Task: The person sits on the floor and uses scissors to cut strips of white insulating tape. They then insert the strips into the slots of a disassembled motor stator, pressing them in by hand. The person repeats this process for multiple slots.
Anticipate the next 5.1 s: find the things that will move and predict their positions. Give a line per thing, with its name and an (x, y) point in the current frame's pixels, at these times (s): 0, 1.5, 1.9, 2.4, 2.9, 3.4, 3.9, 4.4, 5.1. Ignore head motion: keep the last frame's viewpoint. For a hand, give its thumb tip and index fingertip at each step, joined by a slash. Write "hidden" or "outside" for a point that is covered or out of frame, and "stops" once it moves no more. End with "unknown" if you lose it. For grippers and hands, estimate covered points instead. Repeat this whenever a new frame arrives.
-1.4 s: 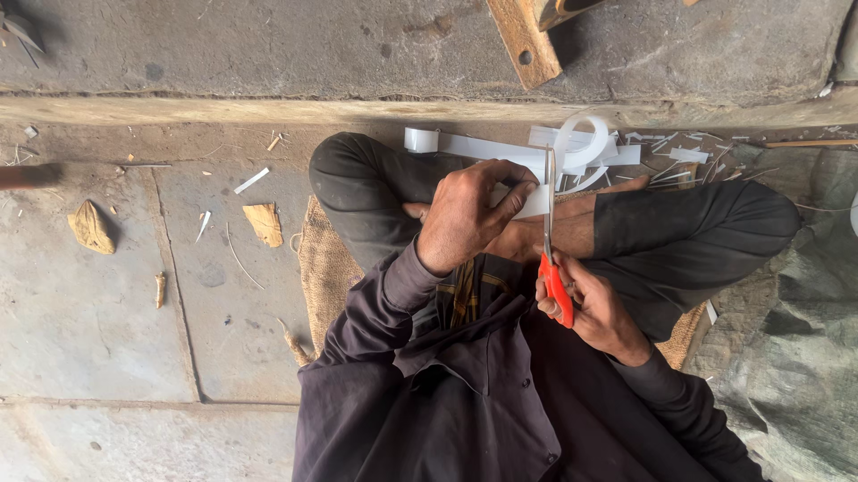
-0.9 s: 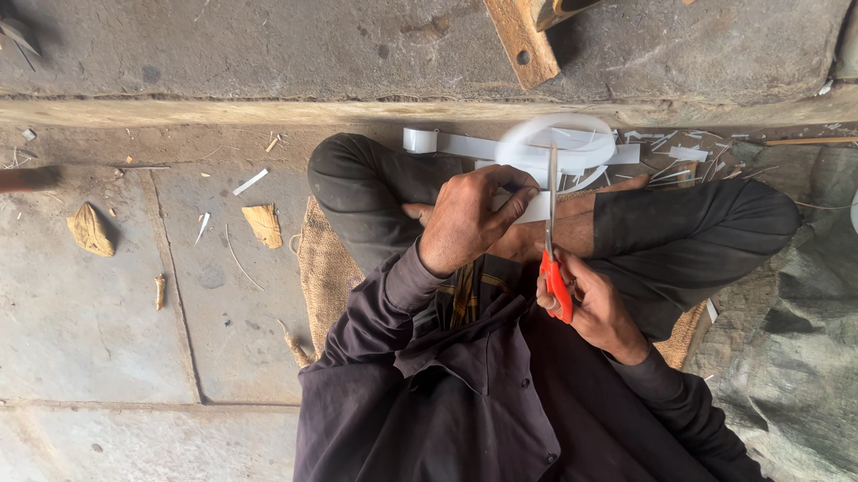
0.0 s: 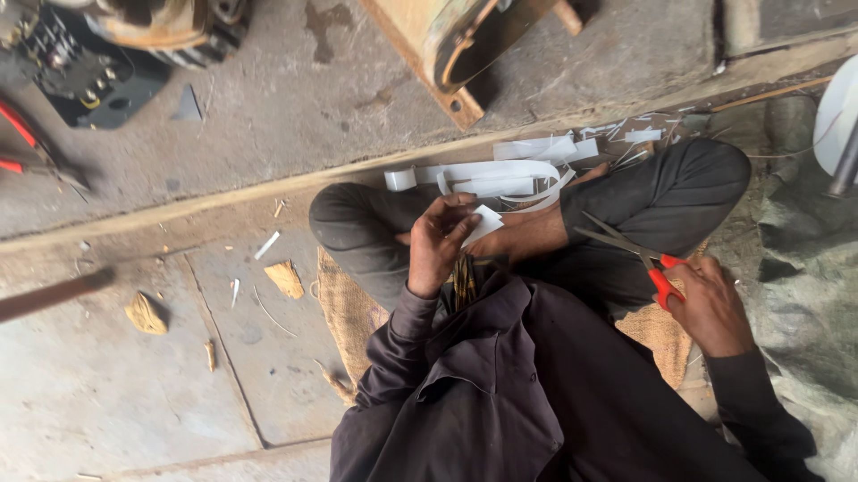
orange-handled scissors: (646, 258) (663, 265) stops
short white insulation strip: (483, 224) (520, 204) (563, 255) (533, 232) (551, 243) (568, 242) (544, 222) (544, 197) (544, 206)
left hand: (477, 219)/(471, 198) (502, 207)/(501, 209) (516, 214)/(524, 192) (491, 192)/(495, 181) (513, 199)/(518, 184) (528, 198)/(538, 182) (505, 196)/(507, 178) (515, 205)/(513, 171) (512, 209)/(512, 184)
right hand: (663, 298)/(670, 268) (540, 205)/(535, 187) (535, 208)/(518, 217) (614, 260)/(625, 205) (667, 389)/(695, 390) (699, 374)/(723, 385) (555, 209)/(557, 151) (529, 209)/(537, 176) (525, 210)/(535, 185)

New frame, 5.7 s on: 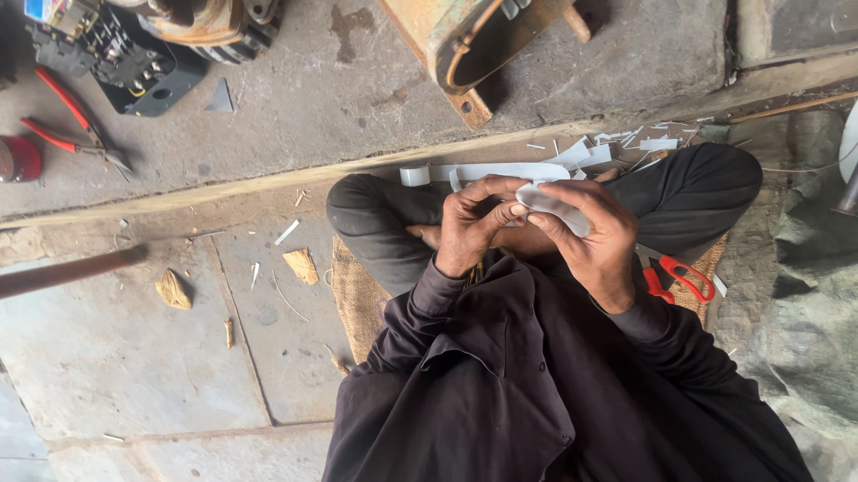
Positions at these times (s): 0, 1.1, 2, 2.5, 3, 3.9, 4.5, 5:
short white insulation strip: (552, 206) (578, 213) (560, 205) (542, 204) (533, 48) (531, 50) (523, 45) (524, 50)
left hand: (521, 208)/(525, 181) (501, 199)/(506, 180) (516, 218)/(515, 190) (506, 206)/(506, 194) (464, 203)/(463, 194) (453, 208)/(454, 200) stops
right hand: (535, 215)/(548, 185) (622, 194)/(575, 171) (529, 212)/(532, 190) (520, 206)/(527, 188) (506, 41)/(522, 28) (503, 31)/(516, 24) (492, 26)/(525, 17) (497, 40)/(533, 33)

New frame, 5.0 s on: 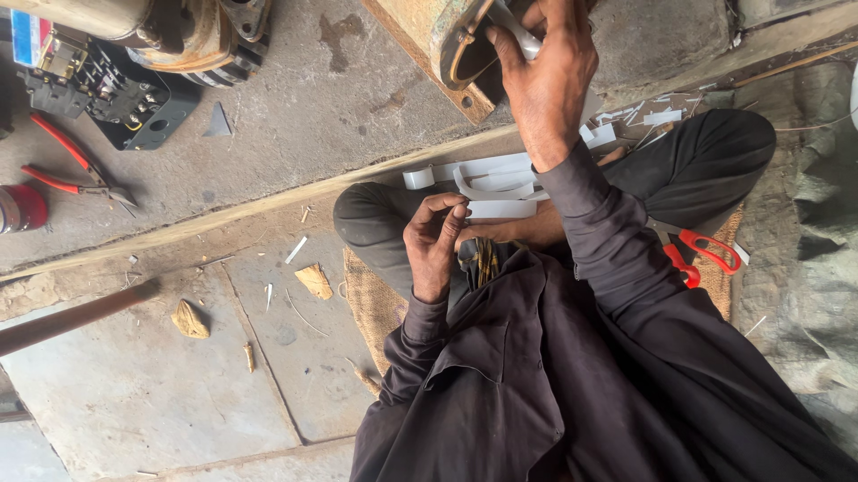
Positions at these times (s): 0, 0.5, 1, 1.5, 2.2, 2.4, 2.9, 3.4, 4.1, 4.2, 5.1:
right hand: (491, 30)/(528, 18) (491, 41)/(516, 19) (492, 28)/(512, 17) (486, 17)/(521, 5) (486, 35)/(521, 4) (504, 59)/(527, 11) (498, 43)/(519, 9) (498, 37)/(518, 12) (509, 42)/(528, 24) (509, 33)/(523, 17) (514, 53)/(539, 27)

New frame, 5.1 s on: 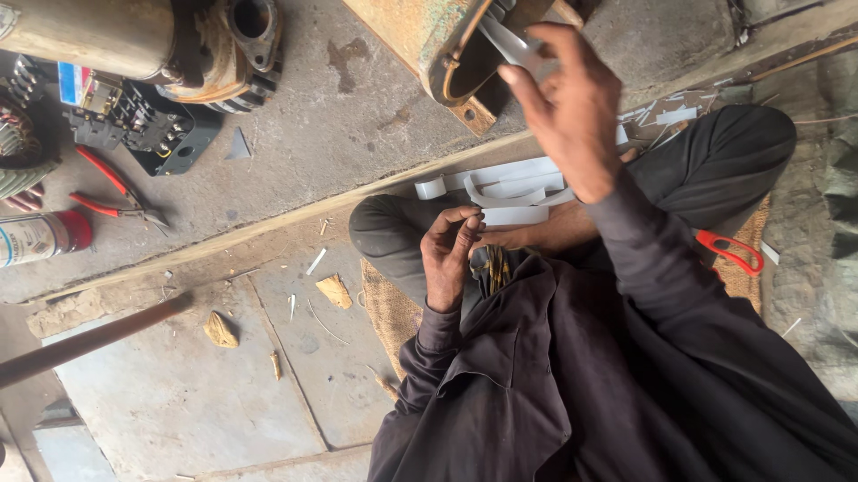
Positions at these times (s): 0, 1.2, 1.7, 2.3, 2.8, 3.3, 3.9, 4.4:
short white insulation strip: (511, 47) (511, 50) (512, 51) (499, 38) (500, 41) (500, 41) (495, 38) (493, 37)
right hand: (511, 66)/(534, 40) (533, 94)/(553, 59) (510, 85)/(532, 42) (503, 55)/(514, 35) (516, 66)/(526, 40) (516, 55)/(521, 37) (505, 42)/(508, 55) (503, 42)/(506, 56)

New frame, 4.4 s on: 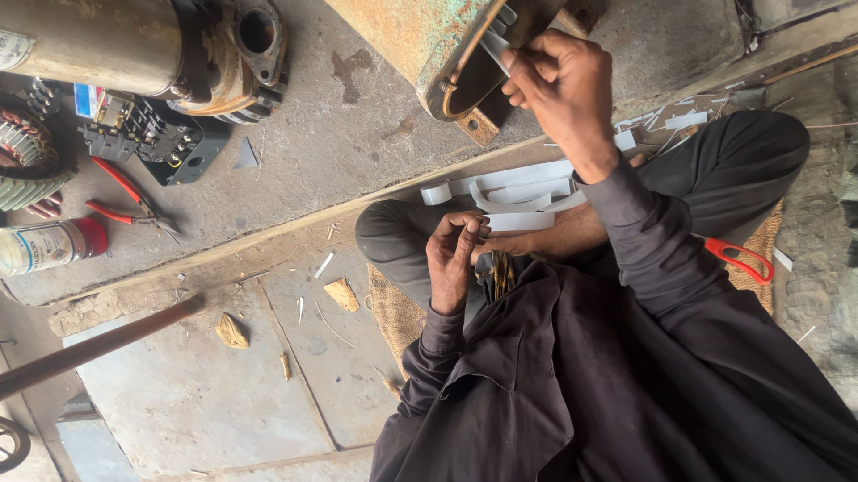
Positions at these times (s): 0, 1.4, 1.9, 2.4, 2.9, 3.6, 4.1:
short white insulation strip: (496, 48) (513, 57) (504, 55) (501, 52) (489, 43) stops
right hand: (506, 53)/(509, 67) (524, 68)/(528, 52) (521, 80)/(526, 61) (515, 70)/(519, 64) (495, 53)/(509, 44) (496, 53)/(506, 46) (493, 52)/(503, 47)

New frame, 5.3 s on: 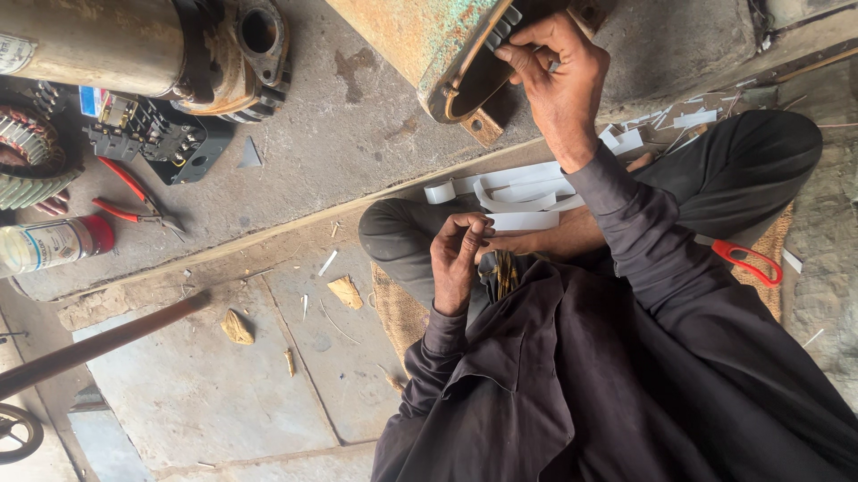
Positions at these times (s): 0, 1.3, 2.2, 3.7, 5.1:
left hand: (478, 226)/(485, 224) (467, 229)/(475, 226) (425, 237)/(446, 232) (521, 227)/(514, 218) (524, 228)/(518, 217)
right hand: (501, 46)/(517, 39) (573, 86)/(575, 76) (534, 182)/(541, 173) (533, 225)/(537, 202) (530, 236)/(537, 218)

